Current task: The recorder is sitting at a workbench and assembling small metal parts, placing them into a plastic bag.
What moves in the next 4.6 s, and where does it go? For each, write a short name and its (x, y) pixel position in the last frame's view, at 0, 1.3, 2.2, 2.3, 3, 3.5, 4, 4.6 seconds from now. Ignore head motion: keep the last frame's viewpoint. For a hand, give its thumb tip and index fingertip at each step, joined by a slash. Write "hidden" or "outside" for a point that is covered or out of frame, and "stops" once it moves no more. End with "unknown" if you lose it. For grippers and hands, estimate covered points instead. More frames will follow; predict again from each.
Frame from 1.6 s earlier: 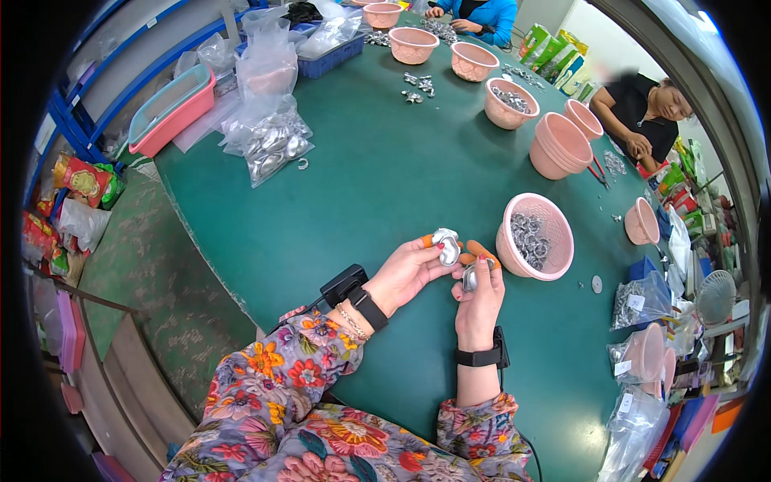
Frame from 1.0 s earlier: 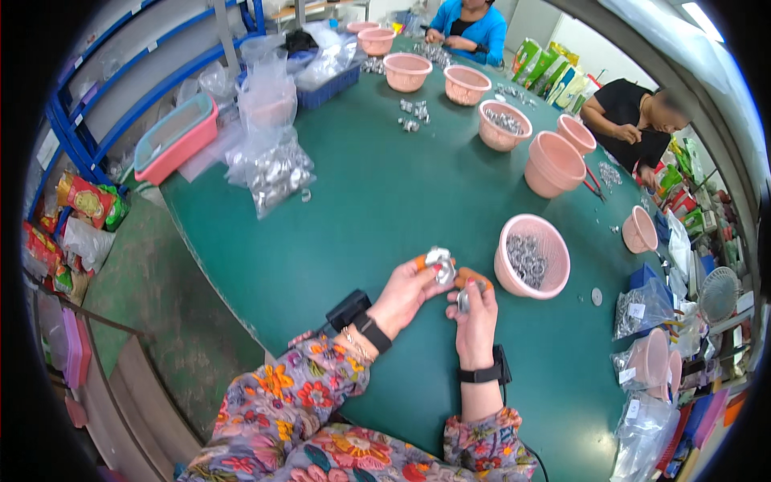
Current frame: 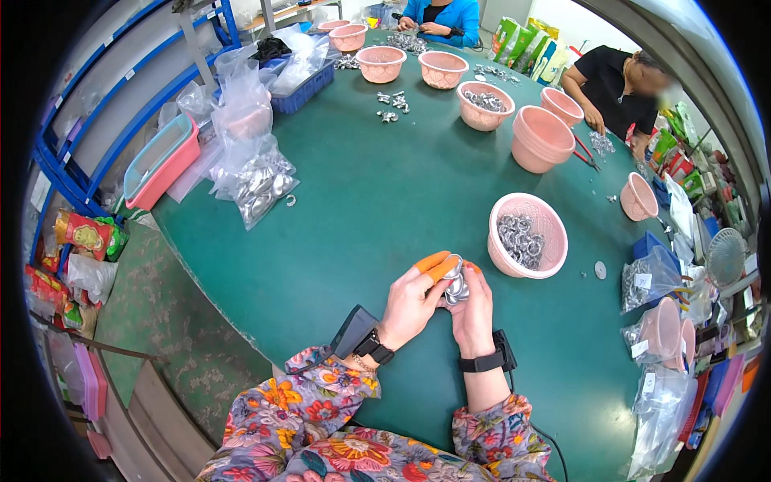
bunch of shiny oval metal parts: (454, 283) (416, 288) (424, 287) (420, 288) (421, 284) (430, 290) (409, 286) (229, 234)
left hand: (447, 282)/(449, 259) (404, 259)/(436, 259) (397, 260)/(434, 261) (394, 260)/(430, 261) (398, 260)/(432, 259) (408, 261)/(446, 267) (397, 264)/(420, 262) (227, 213)/(230, 213)
right hand: (470, 266)/(456, 262) (451, 279)/(456, 259) (447, 275)/(444, 264) (440, 280)/(438, 266) (442, 277)/(447, 254) (464, 267)/(462, 257) (447, 273)/(447, 260) (437, 283)/(432, 272)

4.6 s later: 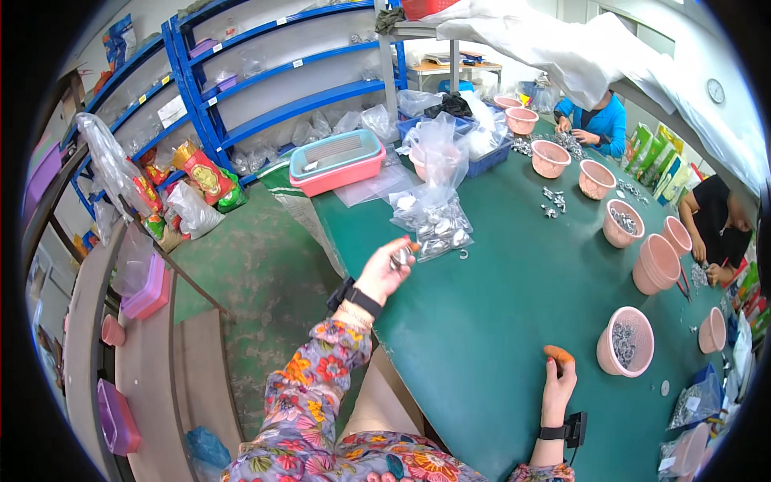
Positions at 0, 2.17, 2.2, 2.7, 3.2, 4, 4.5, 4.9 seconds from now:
bunch of shiny oval metal parts: (400, 257) (409, 348) (409, 347) (423, 346) (432, 344) (456, 336) (455, 347) (459, 348)
small clear bag of oval metal parts: (442, 234) (442, 306) (443, 306) (534, 263) stops
left hand: (407, 240)/(407, 241) (398, 328)/(430, 325) (400, 330)/(430, 325) (404, 317)/(445, 321) (417, 319)/(449, 324) (443, 313)/(468, 317) (450, 322)/(473, 328) (456, 325)/(479, 331)
right hand: (551, 360)/(551, 351) (451, 307)/(458, 303) (457, 306)/(462, 302) (562, 219)/(562, 222) (537, 294)/(538, 284) (471, 339)/(480, 316) (472, 345)/(476, 327) (497, 333)/(491, 325)

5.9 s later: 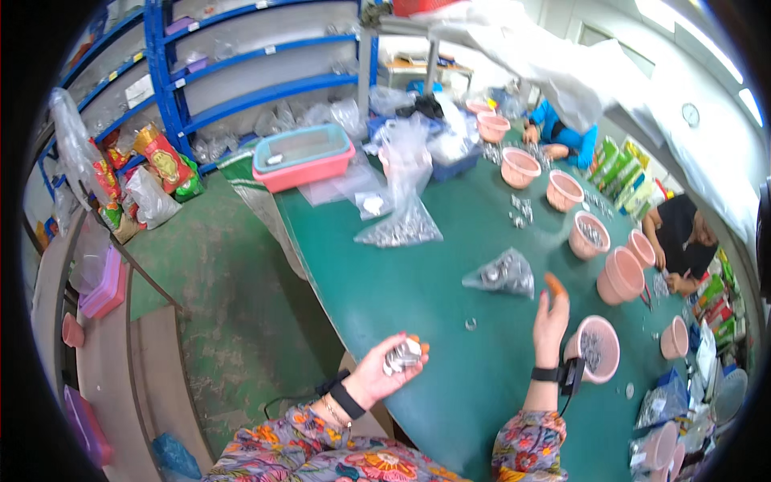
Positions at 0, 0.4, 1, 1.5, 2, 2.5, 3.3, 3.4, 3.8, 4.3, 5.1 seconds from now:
bunch of shiny oval metal parts: (402, 355) (431, 380) (453, 357) (469, 367) (486, 377) (502, 387) (517, 307) (519, 303) hidden hidden hidden
small clear bag of oval metal parts: (505, 276) (505, 276) (505, 276) (505, 276) (505, 276) (505, 273) (508, 282) (510, 283) (505, 286) (505, 295) (505, 295)
small C-shaped metal ring: (471, 324) (471, 324) (471, 324) (471, 324) (471, 324) (471, 324) hidden hidden hidden (469, 324) (506, 370)
left hand: (399, 337)/(411, 339) (436, 364)/(449, 364) (457, 348)/(462, 348) (490, 355)/(489, 341) (503, 383)/(509, 370) (480, 273)/(470, 266) (493, 293)/(483, 310) (497, 295)/(486, 313) (497, 296)/(486, 314) (466, 332)/(470, 317) (489, 377)/(500, 359)
right hand: (540, 296)/(550, 280) (501, 324)/(520, 305) (476, 343)/(456, 337) (490, 344)/(472, 338) (488, 371)/(481, 356) (517, 369)/(505, 360) (527, 296)/(520, 290) (530, 290)/(523, 285) (529, 300)/(520, 293) (513, 367)/(504, 362) (510, 378)/(512, 368)

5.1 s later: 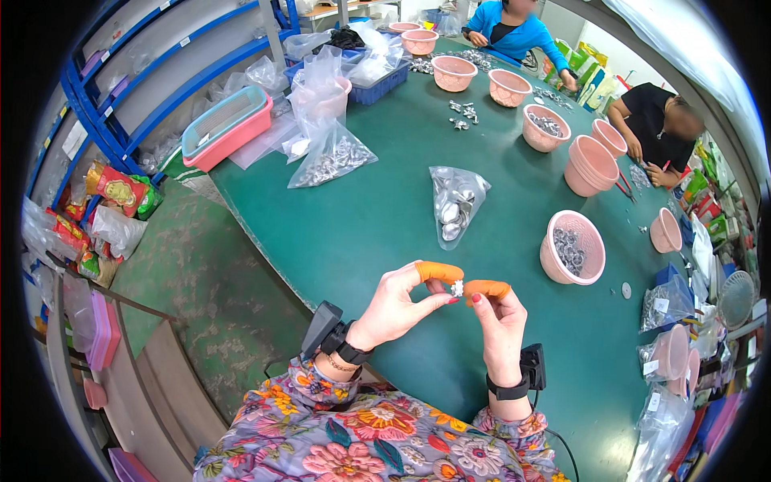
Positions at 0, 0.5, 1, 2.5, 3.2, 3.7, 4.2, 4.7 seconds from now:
small C-shaped metal ring: (457, 288) (465, 293) (459, 289) (432, 278) (446, 302) (455, 319) hidden hidden
left hand: (448, 299)/(455, 275) (448, 297)/(455, 273) (452, 300)/(457, 274) (447, 277)/(451, 274) (467, 291)/(473, 283) (470, 297)/(472, 289) (464, 297)/(469, 292) (390, 237)/(392, 231)
right hand: (473, 295)/(474, 284) (462, 303)/(468, 292) (473, 296)/(481, 276) (449, 283)/(438, 280) (443, 299)/(449, 284) (450, 307)/(455, 293) (442, 302)/(452, 295) (429, 301)/(443, 276)

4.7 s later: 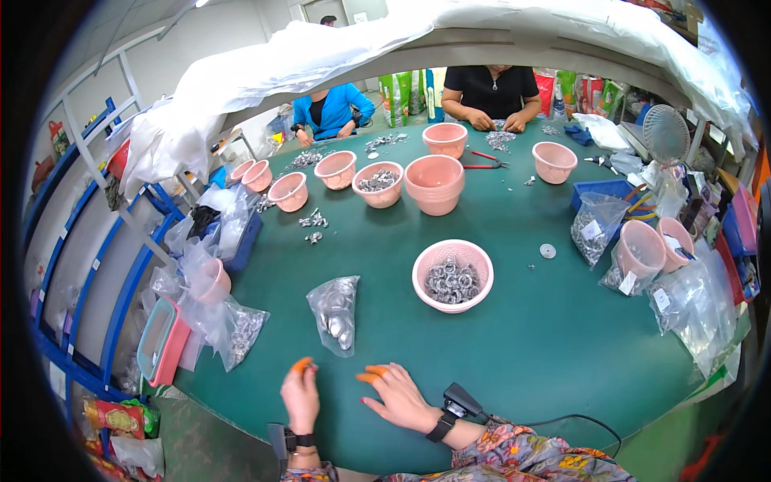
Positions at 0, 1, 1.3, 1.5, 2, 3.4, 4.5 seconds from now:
small C-shaped metal ring: hidden (300, 365) (300, 365) (296, 366) (245, 365) hidden hidden
left hand: (313, 368)/(313, 361) (201, 389)/(205, 377) (288, 377)/(268, 368) (286, 378)/(276, 372) (232, 378)/(226, 371) (346, 440)/(330, 421) (311, 438)/(307, 423)
right hand: (368, 399)/(363, 375) (724, 295)/(713, 280) unknown

